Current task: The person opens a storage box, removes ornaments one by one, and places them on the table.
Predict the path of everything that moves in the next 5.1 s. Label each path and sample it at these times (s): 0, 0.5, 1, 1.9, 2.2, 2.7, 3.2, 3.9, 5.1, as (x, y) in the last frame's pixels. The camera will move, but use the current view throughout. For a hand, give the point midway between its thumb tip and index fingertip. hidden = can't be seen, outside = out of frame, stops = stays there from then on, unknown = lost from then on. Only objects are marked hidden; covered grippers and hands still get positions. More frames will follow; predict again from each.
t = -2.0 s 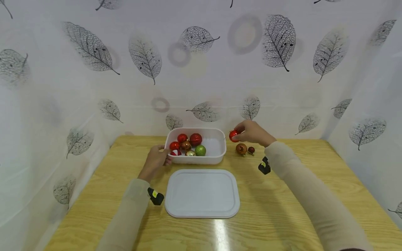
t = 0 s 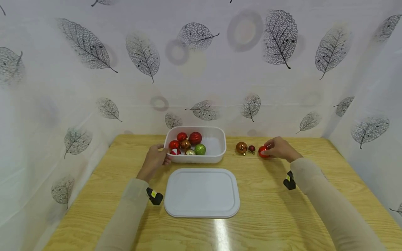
right hand: (263, 149) (266, 146) (265, 140) (241, 137) (231, 137) (216, 142) (207, 146) (202, 148) (198, 148)

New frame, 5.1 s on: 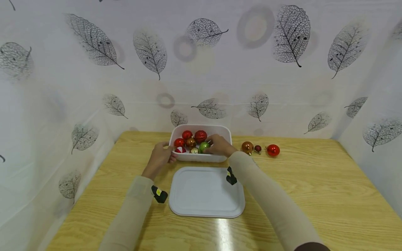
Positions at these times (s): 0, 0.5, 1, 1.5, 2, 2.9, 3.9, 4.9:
green ball ornament: (205, 147) (207, 144) (212, 139) (220, 132) (224, 133) (227, 132) (239, 147) (248, 148)
pale gold ball ornament: (195, 151) (195, 151) (195, 151) (205, 151) (211, 152) (218, 150) (222, 151) (222, 151)
right hand: (204, 147) (206, 146) (211, 139) (219, 133) (224, 133) (226, 132) (238, 146) (248, 149)

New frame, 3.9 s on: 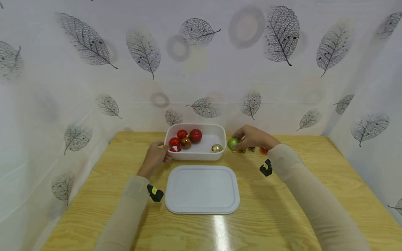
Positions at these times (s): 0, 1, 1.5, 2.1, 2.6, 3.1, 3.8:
green ball ornament: (233, 144) (242, 146) (258, 144) (281, 145) (282, 149) stops
right hand: (232, 144) (242, 147) (257, 143) (281, 145) (283, 148) (282, 148) (286, 146)

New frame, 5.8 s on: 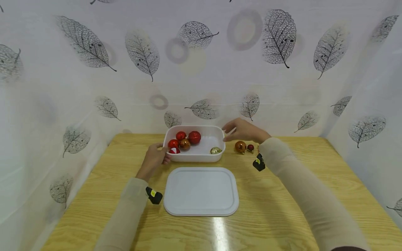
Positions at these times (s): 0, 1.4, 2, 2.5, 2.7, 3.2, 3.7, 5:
pale gold ball ornament: (215, 151) (215, 151) (207, 150) (207, 148) (208, 146) (217, 139) (229, 137) (234, 156)
right hand: (223, 135) (208, 150) (206, 153) (205, 150) (205, 147) (215, 139) (227, 137) (232, 156)

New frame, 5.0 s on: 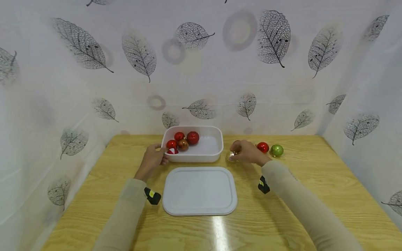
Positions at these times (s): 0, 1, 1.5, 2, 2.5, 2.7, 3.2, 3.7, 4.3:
right hand: (230, 155) (231, 153) (232, 149) (226, 140) (212, 138) (206, 138) (198, 138) (196, 138) (193, 137)

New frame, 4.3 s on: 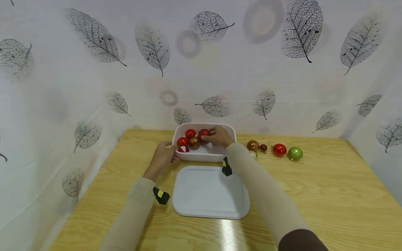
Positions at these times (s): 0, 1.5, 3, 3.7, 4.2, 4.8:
large ribbed red ornament: (204, 135) (211, 128) (258, 128) (272, 146) (270, 156) (268, 158)
right hand: (205, 134) (211, 128) (259, 126) (274, 145) (272, 154) (270, 157)

